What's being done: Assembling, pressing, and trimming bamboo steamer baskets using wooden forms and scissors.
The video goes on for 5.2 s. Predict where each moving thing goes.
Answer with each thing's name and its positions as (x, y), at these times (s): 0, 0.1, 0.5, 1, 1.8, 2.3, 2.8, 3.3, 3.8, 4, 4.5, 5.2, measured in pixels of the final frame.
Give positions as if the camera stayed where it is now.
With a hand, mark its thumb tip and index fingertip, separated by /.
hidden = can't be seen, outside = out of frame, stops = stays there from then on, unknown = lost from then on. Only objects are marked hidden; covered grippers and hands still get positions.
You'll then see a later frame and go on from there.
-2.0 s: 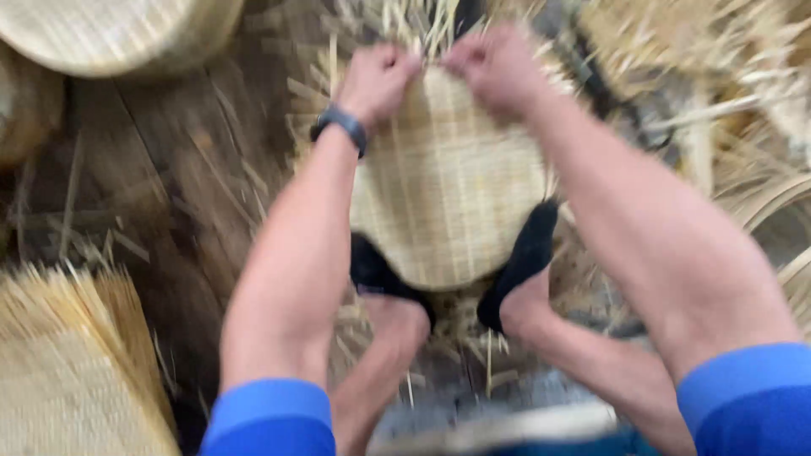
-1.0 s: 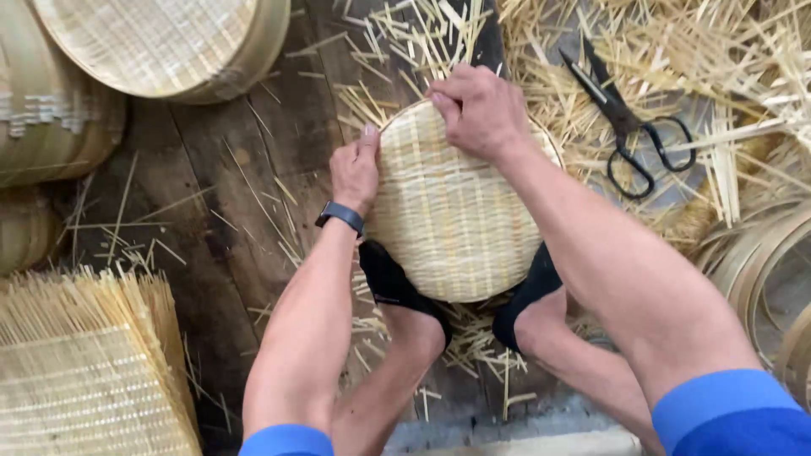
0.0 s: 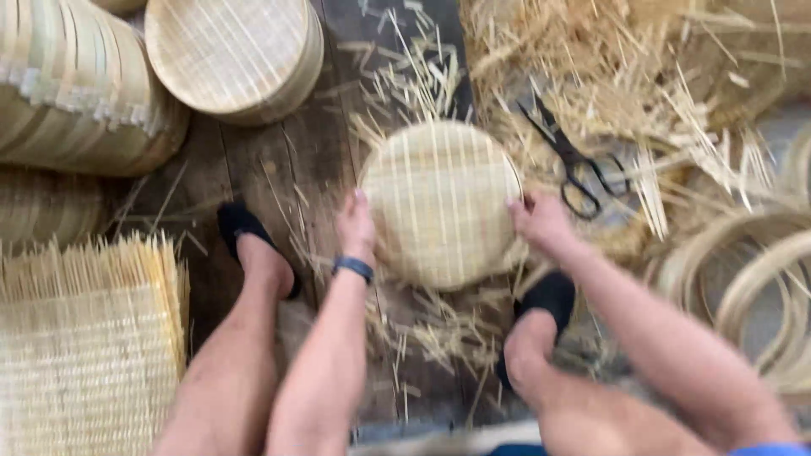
round woven bamboo basket: (440, 205) (441, 202) (450, 196) (438, 219) (438, 220) (431, 224) (430, 227) (434, 224) (433, 230) (435, 230) (438, 226) (432, 227)
dark round wooden form: hidden hidden (450, 200) (438, 219) (438, 220) (431, 224) (430, 227) (434, 224) (433, 230) (435, 230) (438, 226) (432, 227)
black scissors: (569, 155) (569, 155) (569, 155) (569, 155) (569, 141) (565, 201) (514, 193) (535, 185) (521, 183) (487, 175) (491, 177) (542, 164)
left hand: (356, 193)/(354, 194) (351, 188)/(361, 207) (330, 188)/(357, 182) (446, 228)/(386, 216) (439, 234)/(391, 191) (468, 237)/(390, 200) (468, 240)/(389, 199) (463, 257)/(402, 197) (451, 273)/(421, 190) (446, 277)/(425, 192) (475, 250)/(424, 187) (451, 285)/(453, 209)
right hand: (505, 207)/(514, 204) (503, 195)/(515, 201) (563, 170)/(537, 179) (463, 213)/(459, 166) (561, 179)/(572, 165) (559, 238)/(568, 224) (536, 211)/(557, 207) (555, 200)/(567, 193) (545, 196)/(567, 192) (521, 182)/(535, 175) (521, 191)/(537, 177) (562, 183)/(583, 187)

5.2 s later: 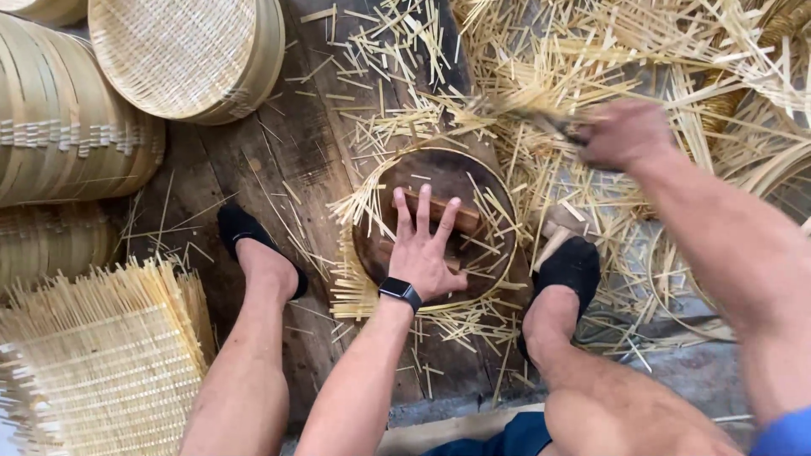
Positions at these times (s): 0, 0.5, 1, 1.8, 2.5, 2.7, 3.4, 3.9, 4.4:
black scissors: (560, 124) (601, 168) (602, 199) (532, 155) (500, 156) (519, 154) (524, 156) (516, 159) (515, 153)
left hand: (464, 280)/(455, 198) (546, 178)/(526, 137) (478, 101)/(441, 92) (478, 241)/(423, 192) (463, 255)/(443, 199) (457, 261)/(457, 205) (464, 264)/(464, 209) (448, 274)/(468, 229) (438, 276)/(467, 249)
right hand: (587, 144)/(613, 146) (614, 229)/(559, 238) (593, 259)/(572, 261) (567, 156)/(585, 160) (523, 157)/(540, 136) (554, 158)/(563, 150) (558, 170)/(571, 154) (545, 164)/(567, 154) (538, 164)/(556, 140)

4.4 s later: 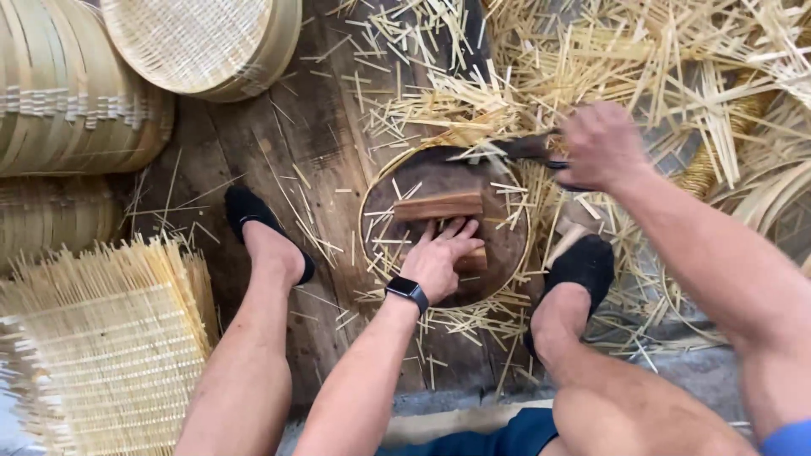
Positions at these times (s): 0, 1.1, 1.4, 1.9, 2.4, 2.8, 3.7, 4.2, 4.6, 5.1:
round woven bamboo basket: (445, 227) (442, 223) (442, 228) (447, 234) (477, 237) (476, 229) (460, 203) (457, 188) (449, 166) (429, 145)
dark round wooden form: (445, 227) (442, 223) (442, 228) (447, 234) (476, 238) (475, 231) (460, 203) (457, 188) (449, 165) (455, 156)
black scissors: (532, 147) (506, 151) (561, 137) (574, 134) (623, 95) stops
left hand: (447, 270)/(478, 244) (489, 242)/(425, 198) (487, 259)/(436, 200) (480, 264)/(458, 207) (461, 145)/(449, 158) (469, 146)/(459, 147) (401, 256)/(403, 269) (414, 262)/(415, 259) (435, 251)/(430, 252) (399, 235)/(376, 198)
right hand: (555, 159)/(576, 135) (547, 165)/(562, 144) (580, 152)/(603, 148) (600, 147)/(618, 158) (540, 198)/(548, 187) (543, 198)/(554, 197) (542, 194)/(547, 187) (537, 206)/(534, 206) (530, 206)/(531, 206) (499, 175)/(498, 166)

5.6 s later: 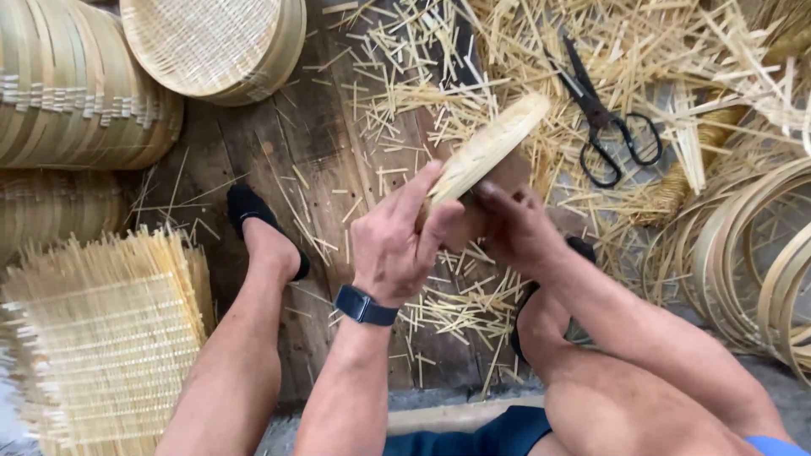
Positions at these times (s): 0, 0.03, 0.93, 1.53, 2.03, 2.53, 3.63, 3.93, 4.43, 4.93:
round woven bamboo basket: (482, 157) (480, 144) (369, 194) (425, 201) (263, 34) (192, 24) (202, 77) stops
dark round wooden form: (489, 190) (493, 174) (489, 204) (460, 205) (434, 206) (434, 206) (434, 206) (434, 206) hidden hidden
woven bamboo mat: (108, 342) (108, 342) (108, 342) (108, 342) (108, 342) (108, 342) (103, 379) (46, 392) (423, 210) (449, 206)
left hand: (445, 208)/(424, 162) (438, 201)/(419, 155) (259, 168)/(279, 179) (507, 278)/(495, 236) (301, 147)/(313, 126) (250, 95)/(259, 76) (202, 345)/(165, 344) (190, 310)/(180, 301) (454, 315)/(473, 284) (364, 232)/(353, 221)
right hand: (493, 192)/(478, 184) (504, 197)/(490, 190) (544, 226)/(535, 228) (527, 255)/(522, 246) (530, 256)/(527, 253) (537, 260)/(535, 252) (526, 250)/(525, 246) (526, 249)/(522, 244) (563, 182)/(541, 187) (562, 200)/(555, 184)

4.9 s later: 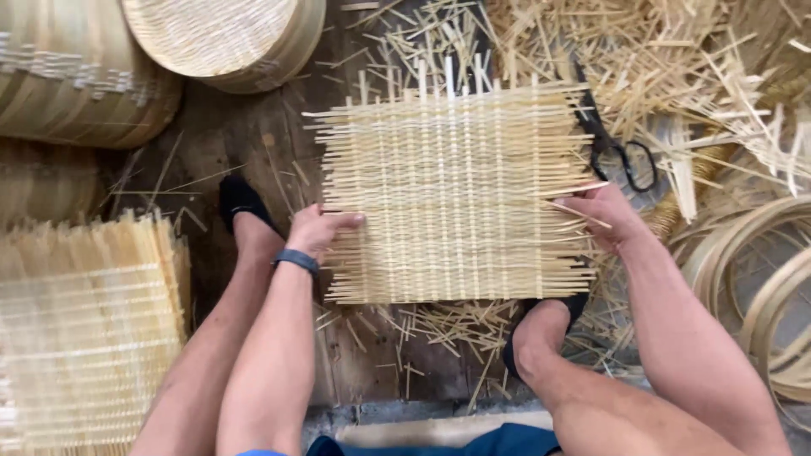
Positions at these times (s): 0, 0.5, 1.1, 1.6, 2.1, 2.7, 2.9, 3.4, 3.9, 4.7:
woven bamboo mat: (451, 195) (444, 187) (451, 187) (455, 191) (450, 218) stops
thin bamboo hoop: hidden hidden outside outside outside (493, 356) (468, 352) (459, 326) (438, 251) (441, 196)
left hand: (360, 215)/(348, 204) (353, 211)/(303, 183) (440, 283)/(463, 224) (460, 284)/(469, 221) (634, 231)/(652, 184) (343, 135)/(354, 181) (339, 159)/(355, 201) (328, 158)/(348, 199) (327, 173)/(349, 179) (364, 196)/(358, 186)
right hand: (558, 200)/(552, 185) (671, 187)/(671, 183) (755, 331)/(759, 330) outside outside (751, 75)/(695, 127) (720, 81)/(651, 123) (668, 108)/(645, 153) (629, 109)/(602, 142) (539, 173)/(549, 164)

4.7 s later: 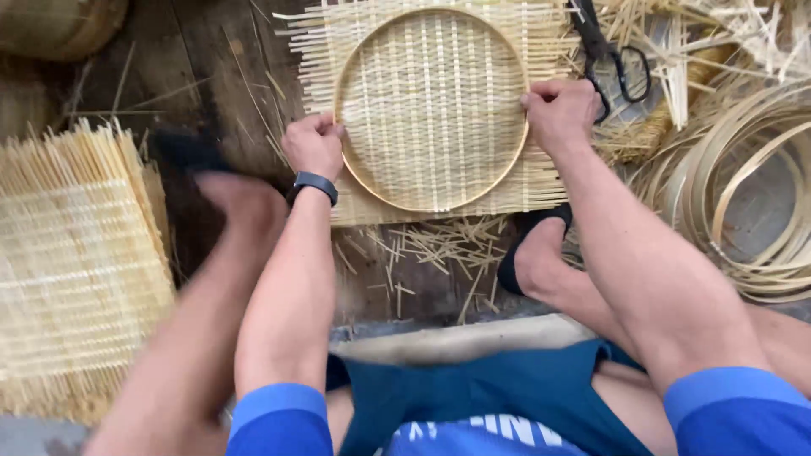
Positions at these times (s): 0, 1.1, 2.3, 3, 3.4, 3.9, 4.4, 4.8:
dark round wooden form: hidden hidden hidden hidden hidden hidden (447, 183) (452, 159)
woven bamboo mat: (437, 108) (437, 108) (458, 68) (468, 100) (468, 100) (447, 175) (457, 175) (471, 144)
thin bamboo hoop: (432, 110) (440, 127) (458, 63) (470, 100) (470, 100) (448, 176) hidden hidden
left hand: (340, 135)/(333, 124) (355, 144)/(346, 138) (439, 27)/(421, 54) (332, 81)/(328, 92) (326, 100)/(320, 103) (313, 148)/(329, 150) (348, 179)/(366, 184) (424, 155)/(358, 144)
right hand: (525, 102)/(535, 93) (540, 111)/(545, 105) (464, 30)/(458, 38) (562, 5)/(549, 28) (618, 93)/(611, 94) (534, 139)/(532, 154) (565, 162)/(547, 157) (496, 145)/(504, 86)

